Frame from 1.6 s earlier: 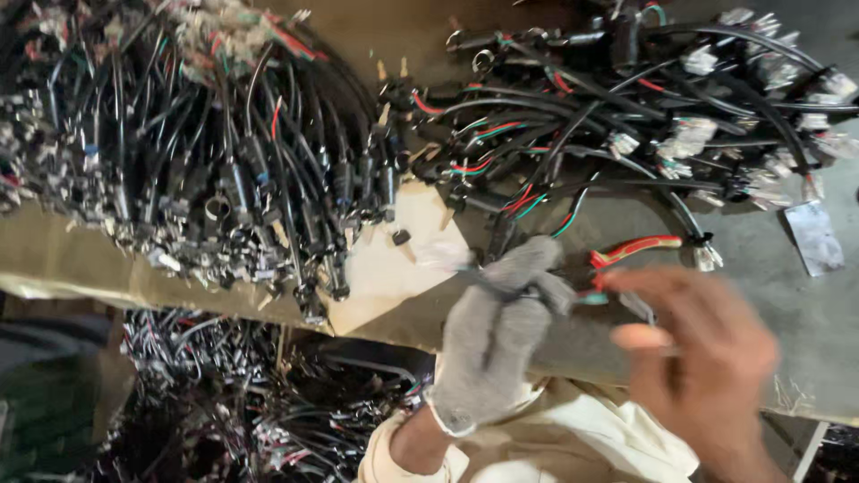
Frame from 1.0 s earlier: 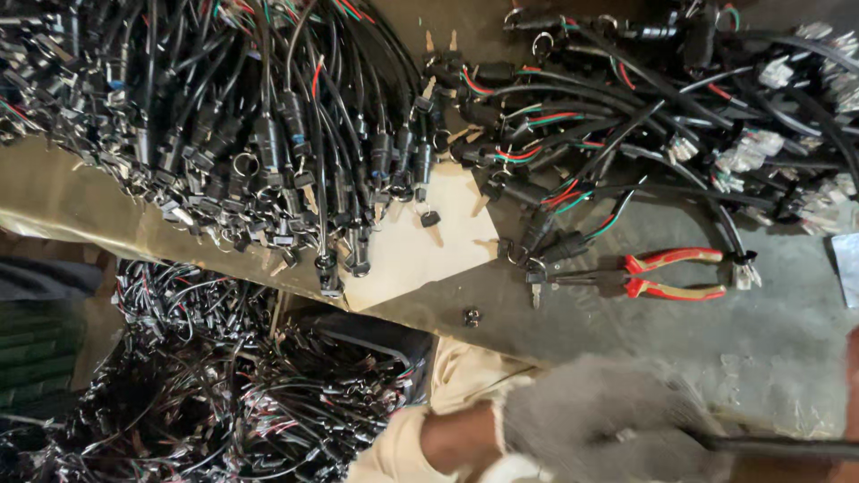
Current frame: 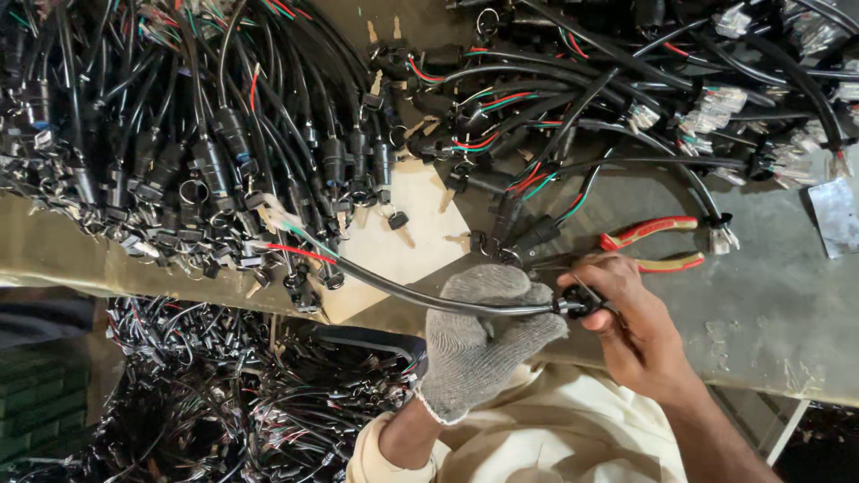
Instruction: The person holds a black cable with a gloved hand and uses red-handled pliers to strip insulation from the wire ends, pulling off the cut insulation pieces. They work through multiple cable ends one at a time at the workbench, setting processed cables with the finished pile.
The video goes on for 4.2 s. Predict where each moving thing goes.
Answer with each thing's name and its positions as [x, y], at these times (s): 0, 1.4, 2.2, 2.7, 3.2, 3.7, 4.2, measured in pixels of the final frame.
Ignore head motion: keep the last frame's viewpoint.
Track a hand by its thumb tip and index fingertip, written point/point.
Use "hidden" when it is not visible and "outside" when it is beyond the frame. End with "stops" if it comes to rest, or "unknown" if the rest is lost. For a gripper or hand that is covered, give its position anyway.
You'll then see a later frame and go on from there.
red-handled pliers: [620, 250] [620, 250] [620, 250] [727, 276] [601, 313] [594, 324] [605, 329]
black cable with key switch: [450, 306] [499, 374] [494, 180] [693, 232] [686, 239] [630, 210] [660, 204]
left hand: [558, 326]/[530, 287] [569, 397]/[587, 369] [537, 292]/[537, 248] [575, 340]/[591, 307] [564, 370]/[567, 293] [568, 355]/[549, 273] [558, 348]/[554, 294]
right hand: [586, 314]/[575, 281] [570, 383]/[559, 372] [583, 324]/[610, 252] [656, 313]/[667, 267] [589, 320]/[591, 283] [579, 331]/[573, 293] [573, 337]/[594, 298]

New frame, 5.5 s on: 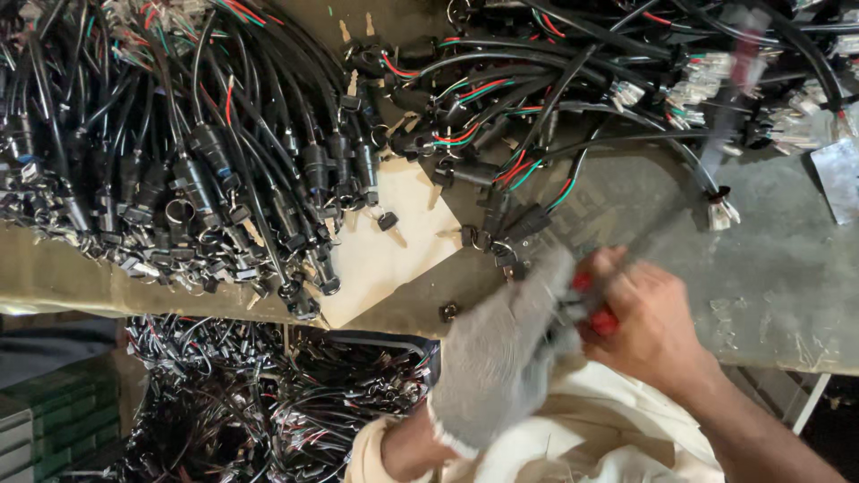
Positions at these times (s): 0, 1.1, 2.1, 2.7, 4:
red-handled pliers: [593, 302] [619, 248] stops
black cable with key switch: hidden [652, 277] [546, 351] [599, 318] [481, 329]
left hand: [552, 346]/[549, 266] [537, 318]/[522, 270] [531, 326]/[556, 279] [567, 354]/[586, 341] [567, 310]/[556, 295]
right hand: [583, 318]/[586, 267] [703, 220]/[684, 215] [573, 416]/[545, 391] [637, 347]/[623, 280] [580, 295]/[581, 246]

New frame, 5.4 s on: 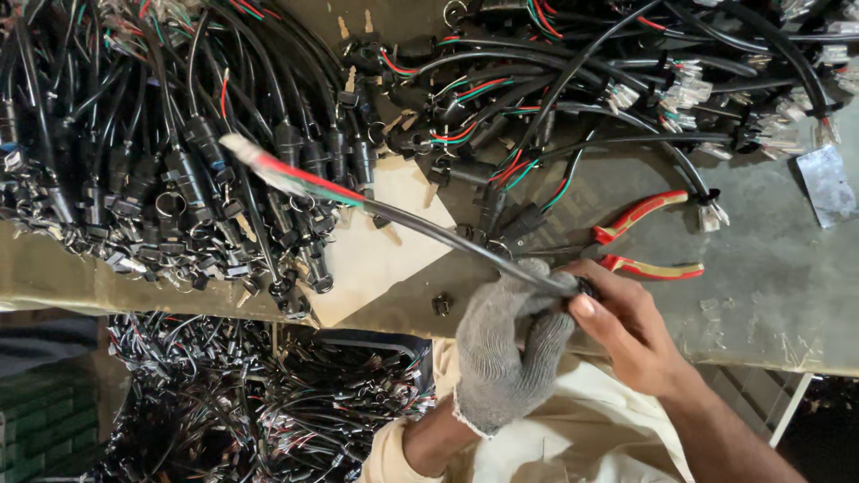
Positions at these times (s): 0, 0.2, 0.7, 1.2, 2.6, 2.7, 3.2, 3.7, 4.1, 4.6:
red-handled pliers: [611, 248] [611, 248] [611, 248] [611, 248] [579, 294] [577, 295] [590, 308] [576, 312] [584, 288] [597, 256]
black cable with key switch: [450, 241] [467, 245] [437, 357] [477, 191] [601, 171] [586, 173] [626, 192] [615, 182] [655, 293] [345, 134]
left hand: [564, 311]/[543, 265] [580, 331]/[586, 275] [560, 393]/[563, 364] [528, 290]/[528, 241] [538, 331]/[518, 260] [554, 332]/[514, 255] [535, 327]/[528, 273] [536, 326]/[520, 263] [564, 369]/[577, 296] [367, 243]/[283, 192]
right hand: [580, 304]/[558, 291] [579, 315]/[561, 311] [576, 374]/[530, 342] [549, 336]/[574, 256] [565, 315]/[582, 274] [557, 312]/[577, 271] [579, 318]/[599, 293] [568, 323]/[580, 296] [548, 322]/[565, 286] [559, 284]/[599, 216]

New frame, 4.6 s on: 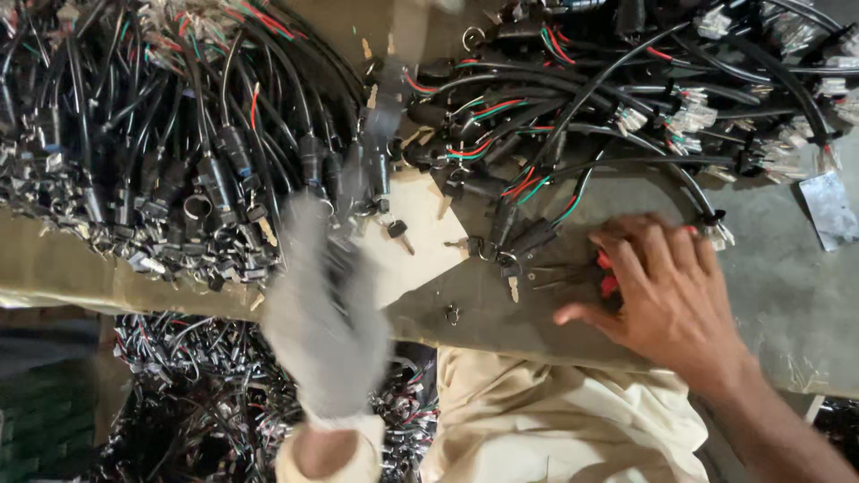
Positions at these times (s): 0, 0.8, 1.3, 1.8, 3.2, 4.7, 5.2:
black cable with key switch: [564, 172] [637, 218] [651, 331] [650, 262] [759, 446] [444, 309] [464, 241]
left hand: [385, 251]/[309, 200] [597, 331]/[579, 272] [560, 319]/[548, 266] [588, 339]/[563, 281] [731, 472]/[741, 458] [576, 339]/[555, 314] [575, 319]/[557, 265]
right hand: [566, 299]/[607, 234] [632, 238]/[644, 225] [580, 327]/[600, 308] [681, 302]/[625, 283] outside/[845, 395] [588, 332]/[583, 293] [582, 326]/[584, 283]

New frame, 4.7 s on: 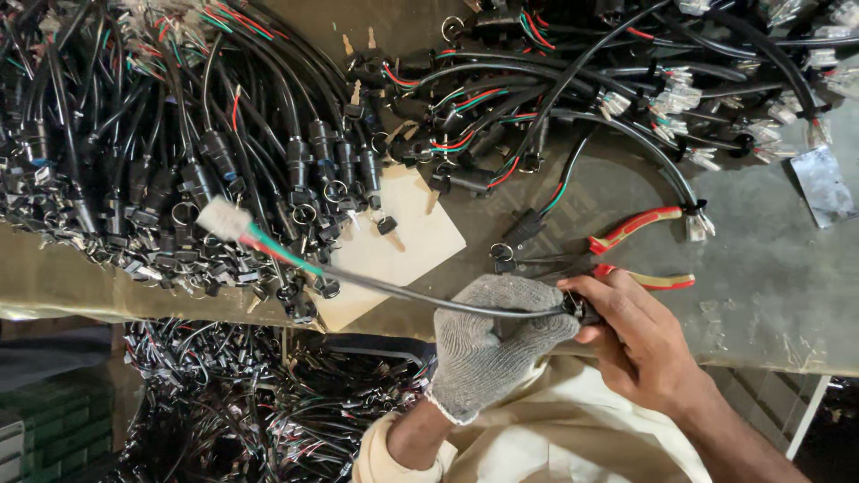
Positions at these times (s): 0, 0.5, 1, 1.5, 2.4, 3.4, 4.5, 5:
red-handled pliers: [604, 258] [604, 258] [604, 258] [604, 258] [623, 259] [592, 305] [591, 314] [588, 299]
black cable with key switch: [436, 303] [453, 235] [463, 253] [481, 344] [596, 171] [613, 201] [673, 244] [687, 282]
left hand: [569, 328]/[548, 304] [567, 308]/[547, 255] [579, 331]/[584, 280] [569, 396]/[576, 375] [547, 311]/[560, 279] [566, 347]/[540, 269] [562, 358]/[561, 282] [575, 382]/[581, 295]
right hand: [583, 320]/[576, 281] [576, 315]/[577, 271] [576, 322]/[558, 309] [593, 377]/[548, 361] [622, 287]/[641, 248] [583, 322]/[591, 282] [563, 323]/[581, 292] [547, 304]/[572, 297]

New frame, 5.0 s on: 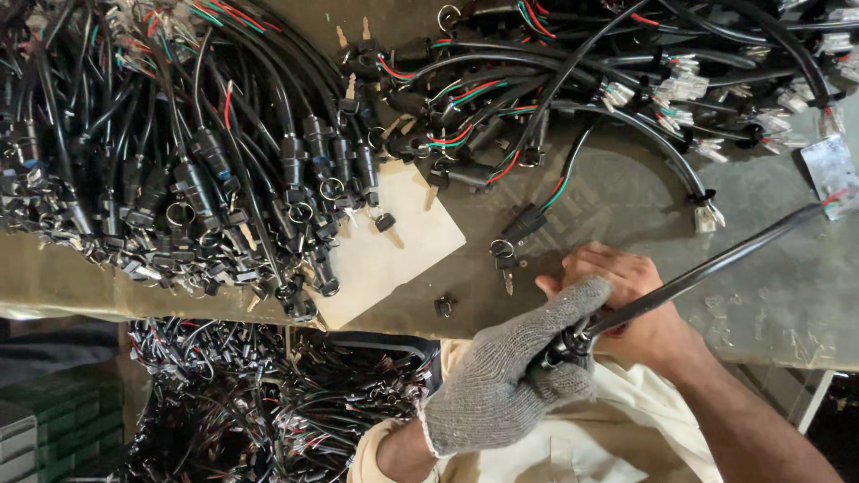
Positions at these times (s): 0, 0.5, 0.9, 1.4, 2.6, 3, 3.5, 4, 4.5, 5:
red-handled pliers: [592, 294] [590, 279] [593, 273] [609, 271] stops
black cable with key switch: [691, 278] [263, 127] hidden hidden hidden hidden hidden hidden hidden hidden
black cable with key switch: [558, 78] [558, 78] [567, 62] [580, 201] [478, 293] [447, 298] [724, 390] [521, 204] [466, 315] [442, 294]
left hand: [577, 379]/[583, 292] [322, 240]/[265, 188] [508, 194]/[497, 136] [556, 369]/[511, 267] [407, 288]/[462, 289] [442, 327]/[496, 331] [675, 434]/[655, 423] [515, 297]/[551, 289] [546, 318]/[526, 283] [566, 317]/[549, 279]
right hand: [548, 299]/[573, 292] [563, 298]/[593, 249] [557, 297]/[603, 241] [572, 266]/[552, 262] [531, 351]/[555, 356] [548, 325]/[539, 309] outside/[846, 390] [588, 286]/[542, 250] [582, 309]/[573, 267] [577, 314]/[571, 273]

